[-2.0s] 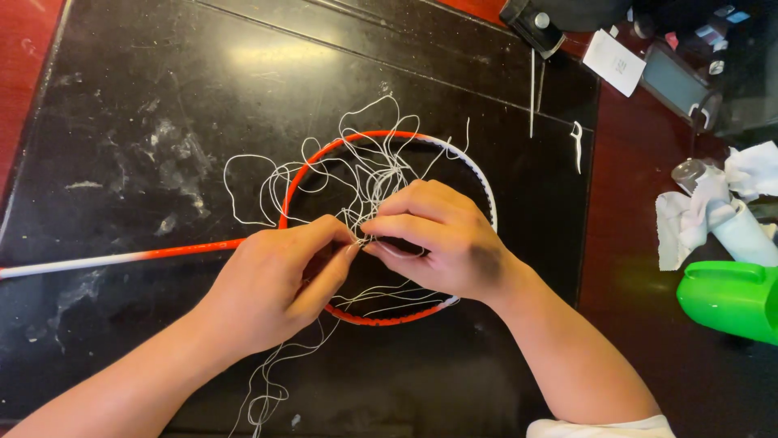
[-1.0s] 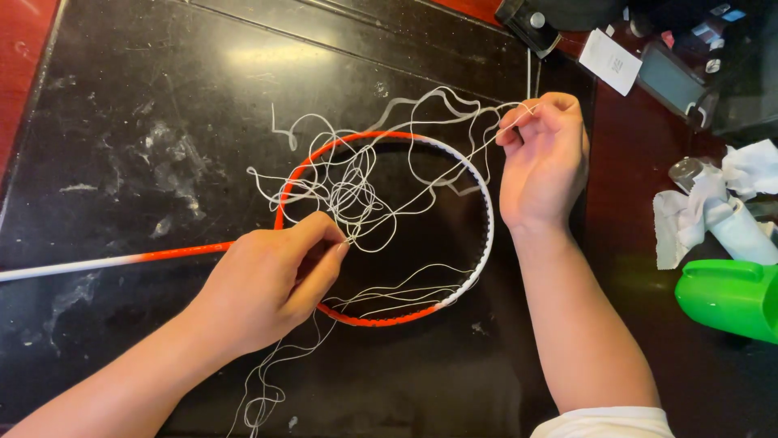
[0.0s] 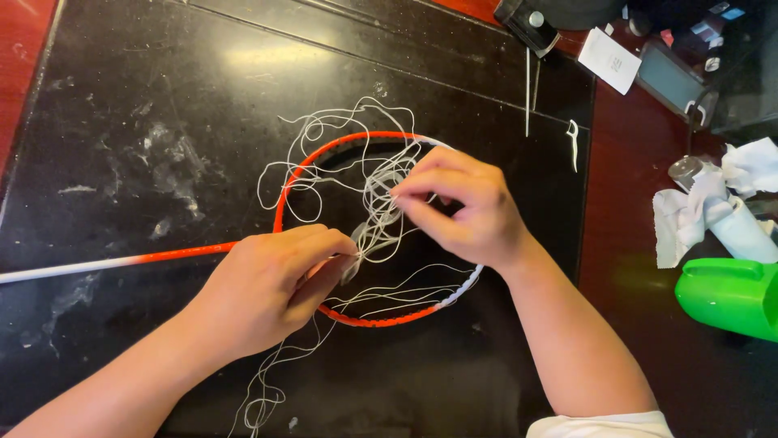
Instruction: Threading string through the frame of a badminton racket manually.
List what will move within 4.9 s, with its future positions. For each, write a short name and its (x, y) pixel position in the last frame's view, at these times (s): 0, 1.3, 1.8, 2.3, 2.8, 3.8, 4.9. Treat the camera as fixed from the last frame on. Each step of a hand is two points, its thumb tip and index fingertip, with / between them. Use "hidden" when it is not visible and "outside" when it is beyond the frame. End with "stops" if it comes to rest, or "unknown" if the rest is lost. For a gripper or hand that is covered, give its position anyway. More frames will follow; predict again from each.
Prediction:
tangled white racket string: (379, 207) (372, 212) (398, 211) (397, 211) (384, 223) (409, 215) (399, 267)
left hand: (342, 274)/(348, 255) (333, 275)/(342, 255) (332, 275)/(335, 258) (338, 263)/(335, 255) (338, 282)/(342, 267) (341, 270)/(339, 257) (335, 298)/(359, 262)
right hand: (402, 201)/(401, 193) (376, 247)/(371, 236) (550, 93)/(542, 95) (558, 121)/(578, 93) (374, 253)/(361, 236) (583, 78)/(605, 41) (390, 259)/(365, 238)

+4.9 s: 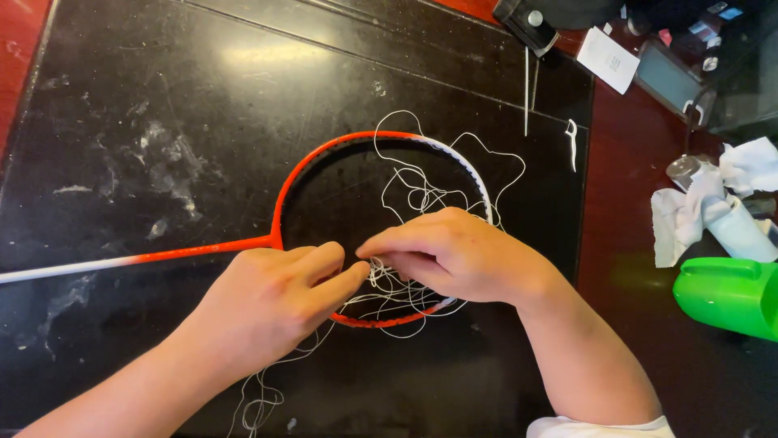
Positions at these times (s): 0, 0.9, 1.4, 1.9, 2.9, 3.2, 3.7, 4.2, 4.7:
tangled white racket string: (399, 274) (389, 266) (392, 259) (417, 231) (363, 226) (347, 241) (339, 236) (345, 240) (349, 229)
left hand: (334, 304)/(358, 268) (338, 302)/(353, 263) (340, 295)/(351, 267) (338, 279)/(332, 268) (295, 322)/(268, 309) (226, 372)/(212, 374) (174, 384)/(164, 374) (305, 289)/(299, 272) (310, 261)/(309, 256)
right hand: (390, 265)/(364, 244) (401, 276)/(412, 268) (394, 253)/(399, 244) (527, 116)/(534, 123) (352, 238)/(347, 227) (358, 227)/(349, 211) (354, 222)/(350, 210) (368, 200)/(356, 188) (365, 229)/(357, 208)

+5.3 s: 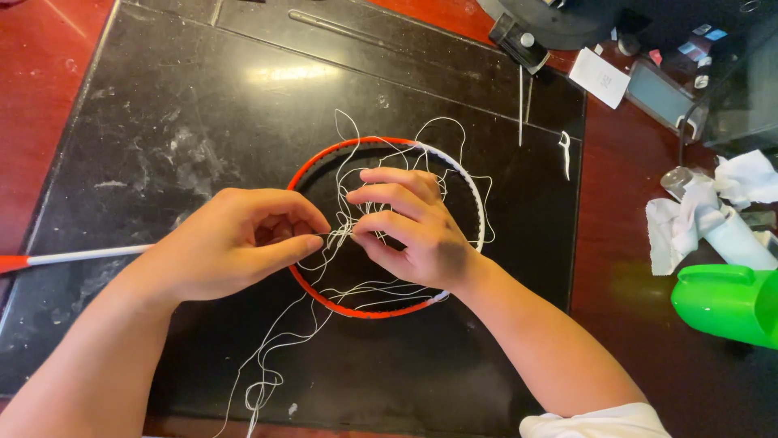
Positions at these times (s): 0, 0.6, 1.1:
left hand: (316, 246)/(321, 239) (295, 192)/(303, 185) (339, 241)/(342, 225)

